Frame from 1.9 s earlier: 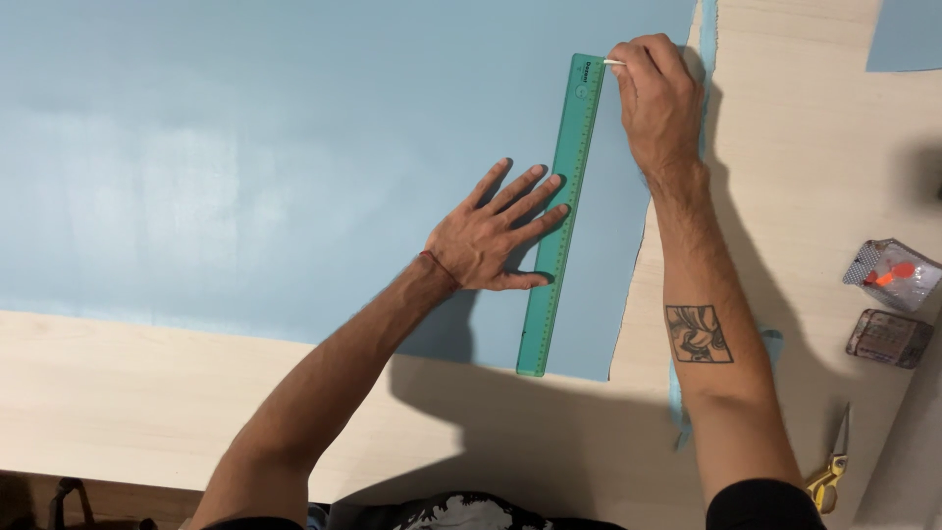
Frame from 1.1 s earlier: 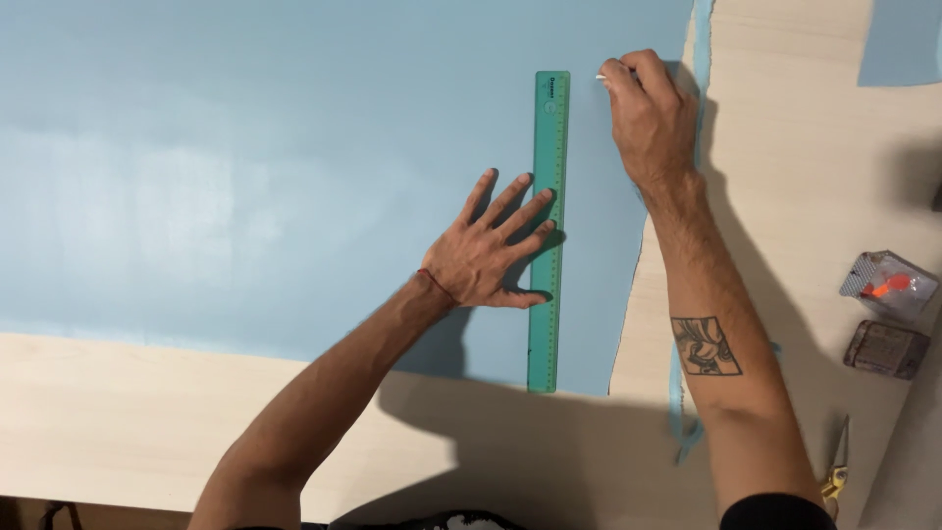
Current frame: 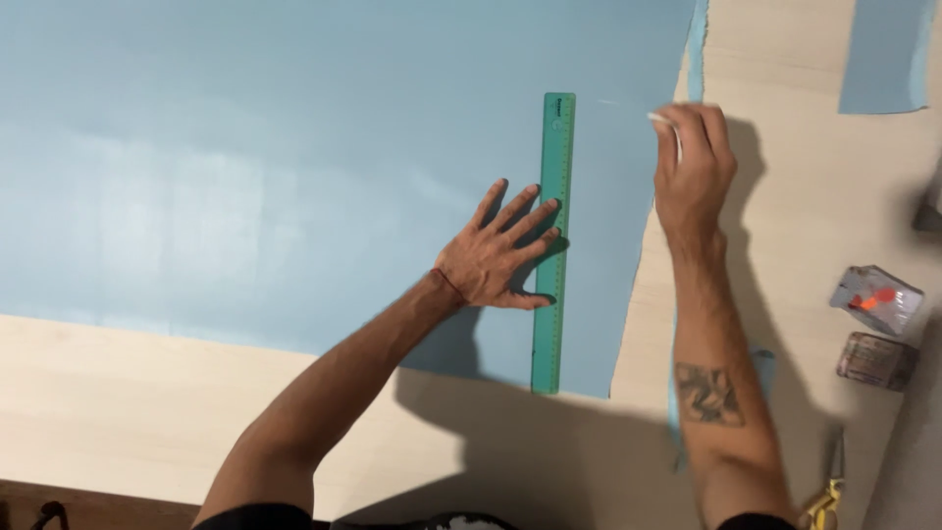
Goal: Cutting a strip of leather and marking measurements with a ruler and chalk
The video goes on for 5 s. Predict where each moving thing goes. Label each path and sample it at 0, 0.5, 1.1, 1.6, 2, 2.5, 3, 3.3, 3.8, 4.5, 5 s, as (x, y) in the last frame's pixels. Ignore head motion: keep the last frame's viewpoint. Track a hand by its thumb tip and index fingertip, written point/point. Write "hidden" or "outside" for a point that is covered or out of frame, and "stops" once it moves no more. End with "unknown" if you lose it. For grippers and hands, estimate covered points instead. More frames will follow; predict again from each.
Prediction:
green plastic ruler: (552, 243) (528, 233) (331, 208) (363, 210) (373, 210) (365, 214) stops
white tailor's chalk: (658, 118) (593, 389) (467, 414) (435, 410) (438, 401) (435, 403) stops
left hand: (553, 304)/(557, 233) (526, 280)/(530, 210) (324, 259)/(337, 182) (355, 276)/(373, 186) (364, 279)/(382, 187) (358, 286)/(375, 192) stops
right hand: (655, 117)/(656, 117) (592, 387)/(591, 378) (468, 419)/(468, 409) (432, 413)/(436, 402) (436, 405)/(439, 395) (434, 406)/(436, 396) stops

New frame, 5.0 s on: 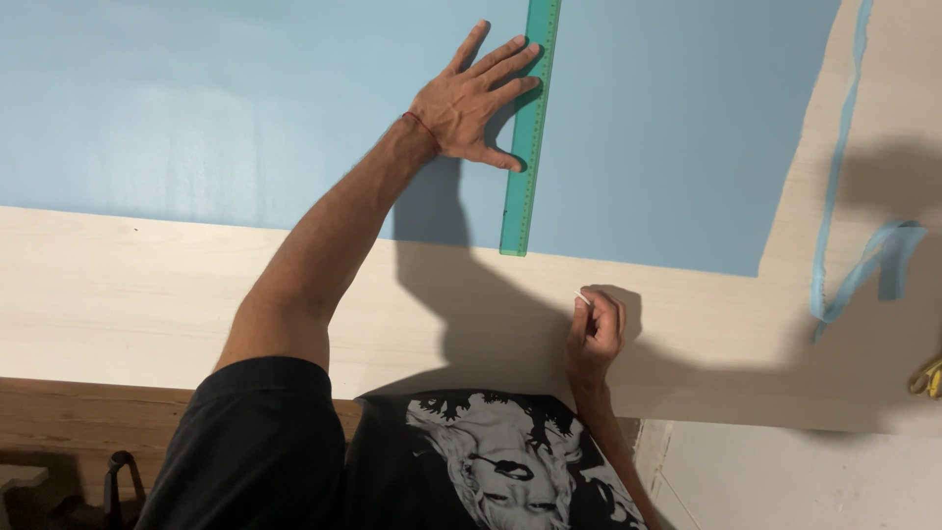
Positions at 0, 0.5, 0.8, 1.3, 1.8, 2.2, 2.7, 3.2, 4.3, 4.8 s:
green plastic ruler: (531, 105) (530, 97) (529, 103) (528, 91) (524, 84) (525, 87) (526, 86) (526, 90) (465, 115) (322, 81)
white tailor's chalk: (583, 297) (613, 60) outside outside outside outside outside outside (569, 303) (592, 290)
left hand: (522, 176)/(536, 78) (519, 181)/(534, 84) (519, 182)/(531, 88) (520, 175)/(530, 82) (526, 166)/(520, 84) (525, 168)/(521, 86) (527, 168)/(523, 86) (527, 170)/(521, 88) (463, 187)/(468, 84) (320, 130)/(306, 55)
right hand: (583, 300)/(585, 293) (616, 66)/(616, 67) outside outside outside outside outside outside (567, 305)/(569, 296) (589, 289)/(592, 280)

